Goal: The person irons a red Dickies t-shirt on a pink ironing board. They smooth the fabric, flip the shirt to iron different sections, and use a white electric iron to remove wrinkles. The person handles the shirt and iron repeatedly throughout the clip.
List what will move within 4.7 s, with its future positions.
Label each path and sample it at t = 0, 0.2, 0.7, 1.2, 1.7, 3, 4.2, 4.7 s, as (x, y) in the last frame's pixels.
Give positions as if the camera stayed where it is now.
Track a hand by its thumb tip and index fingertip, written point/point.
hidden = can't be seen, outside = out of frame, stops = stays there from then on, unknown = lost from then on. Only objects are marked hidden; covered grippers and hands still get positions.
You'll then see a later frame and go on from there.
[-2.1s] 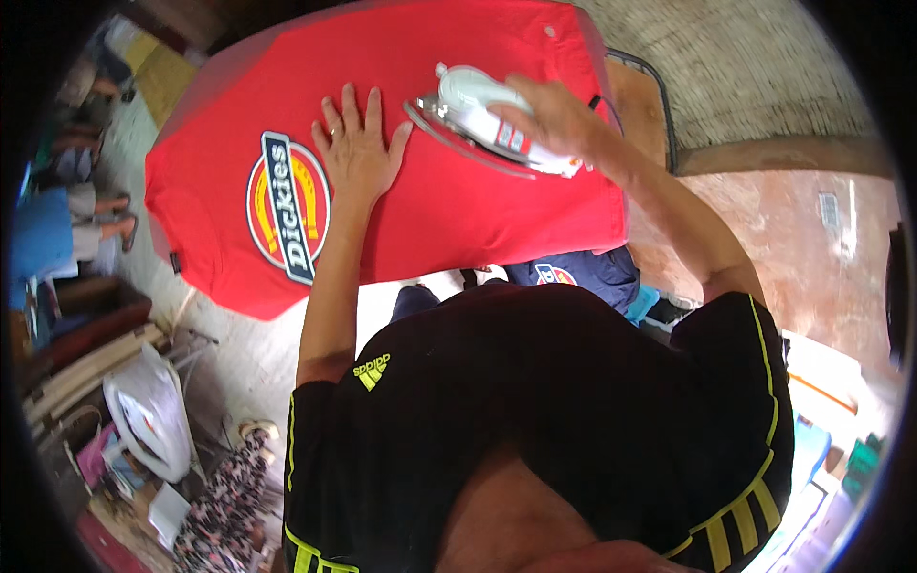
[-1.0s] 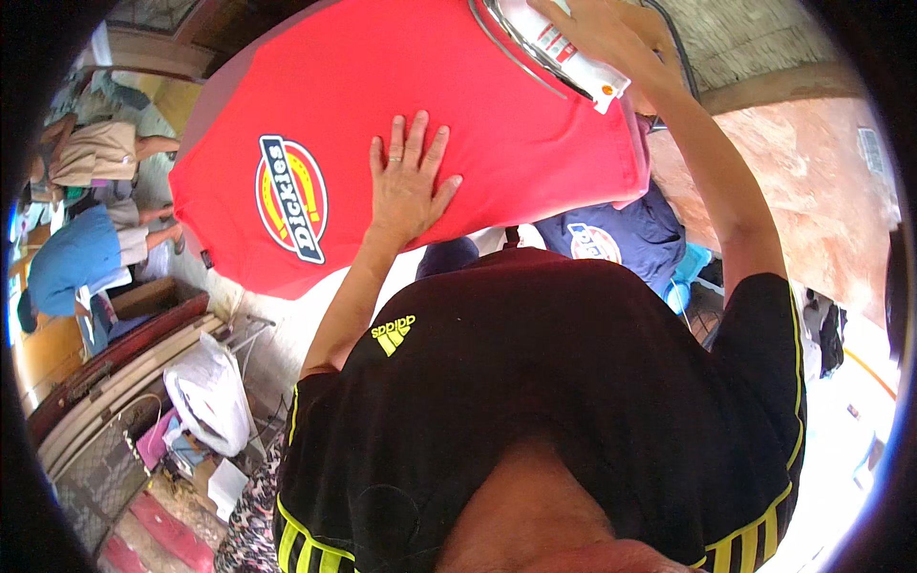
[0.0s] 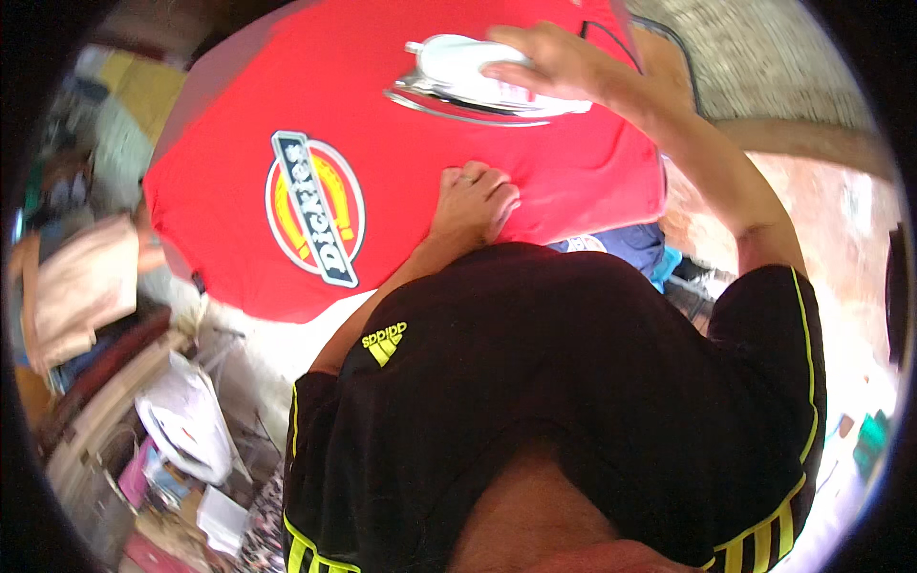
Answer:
white electric iron: (480, 86) (534, 71) (611, 233) (642, 89) (642, 155) (582, 101) (451, 98) (377, 65)
red Dickies t-shirt: (408, 158) (408, 158) (464, 126) (459, 135) (445, 127) (410, 149) stops
left hand: (512, 205)/(512, 191) (493, 164)/(495, 139) outside outside outside (492, 36)/(467, 10) (463, 191)/(456, 178) (276, 79)/(267, 72)
right hand: (491, 74)/(495, 53) (541, 59)/(549, 45) (625, 265)/(641, 250) (667, 92)/(676, 82) (659, 174)/(670, 171) (582, 69)/(592, 60) (443, 77)/(457, 60) (342, 38)/(379, 30)

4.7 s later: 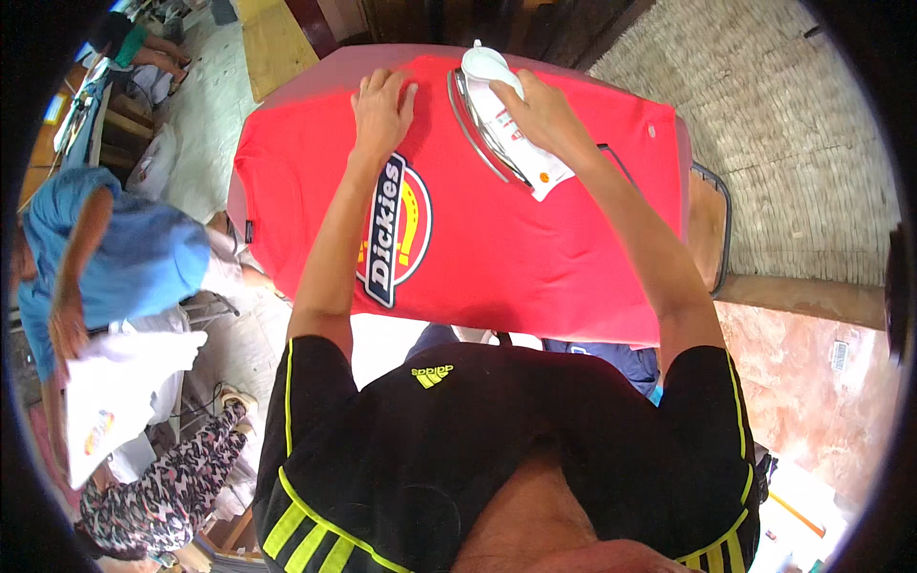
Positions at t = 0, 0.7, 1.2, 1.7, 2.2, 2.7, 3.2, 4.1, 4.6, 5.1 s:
white electric iron: (504, 122) (504, 100) (461, 78) (365, 111) (346, 125) (463, 114) (492, 185) (583, 159) (555, 183) (526, 278)
red Dickies t-shirt: (473, 201) (479, 218) (481, 211) (480, 195) (473, 192) (475, 219) stops
left hand: (415, 88)/(410, 77) (418, 64)/(414, 61) (277, 119)/(254, 128) (264, 113)/(252, 128) (249, 121)/(244, 127) (355, 143)/(318, 122) (354, 144)/(312, 125) (526, 291)/(545, 248) (527, 343)/(551, 328) (524, 387)/(537, 380)
right hand: (493, 86)/(516, 96) (488, 59)/(508, 63) (449, 57)/(455, 43) (348, 92)/(355, 71) (319, 113)/(328, 89) (446, 97)/(453, 79) (489, 159)/(503, 162) (581, 106)/(578, 109) (567, 175)/(575, 163) (546, 292)/(554, 271)

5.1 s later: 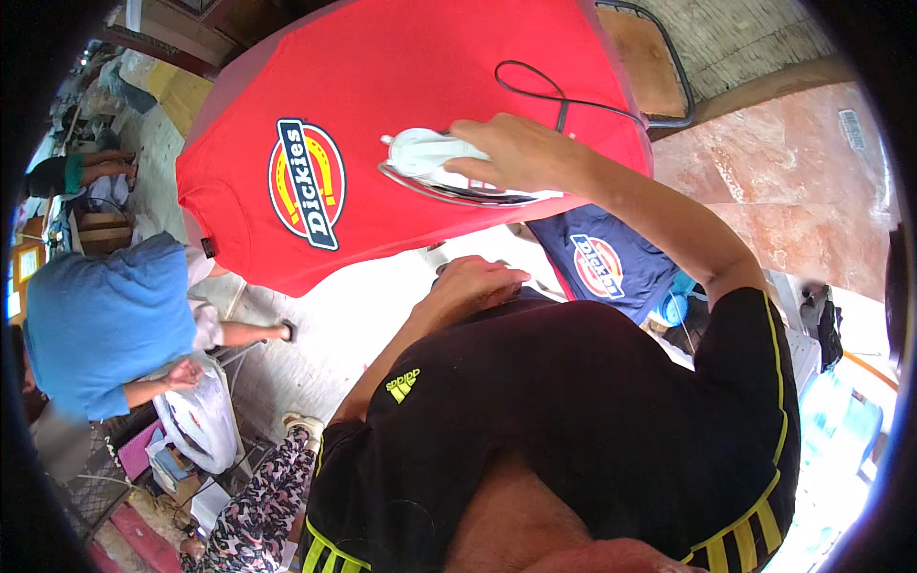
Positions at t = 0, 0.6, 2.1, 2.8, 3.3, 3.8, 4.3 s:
white electric iron: (456, 172) (599, 165) (665, 72) (665, 62) (660, 70) stops
red Dickies t-shirt: (401, 129) (401, 129) (401, 129) (401, 129) (433, 141) (433, 135) (409, 146)
left hand: (504, 290)/(516, 278) (480, 84)/(463, 47) (524, 201)/(521, 152) (398, 253)/(408, 247) (287, 294)/(299, 278) (262, 299)/(273, 287) (258, 302)/(255, 294)
right hand: (454, 165)/(464, 146) (613, 153)/(622, 157) (666, 29)/(667, 35) (670, 39)/(674, 35) (675, 44)/(682, 30) (647, 177)/(638, 172) (627, 181)/(600, 164)

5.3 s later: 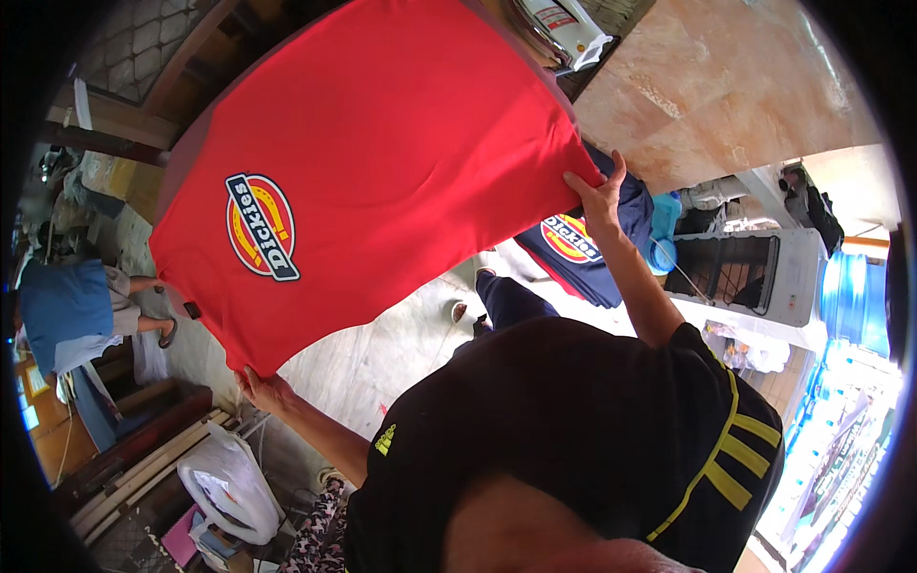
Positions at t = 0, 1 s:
red Dickies t-shirt: (380, 172) (380, 196)
left hand: (243, 366)/(233, 365) (240, 409)/(229, 408)
right hand: (566, 175)/(609, 154) (636, 168)/(633, 171)

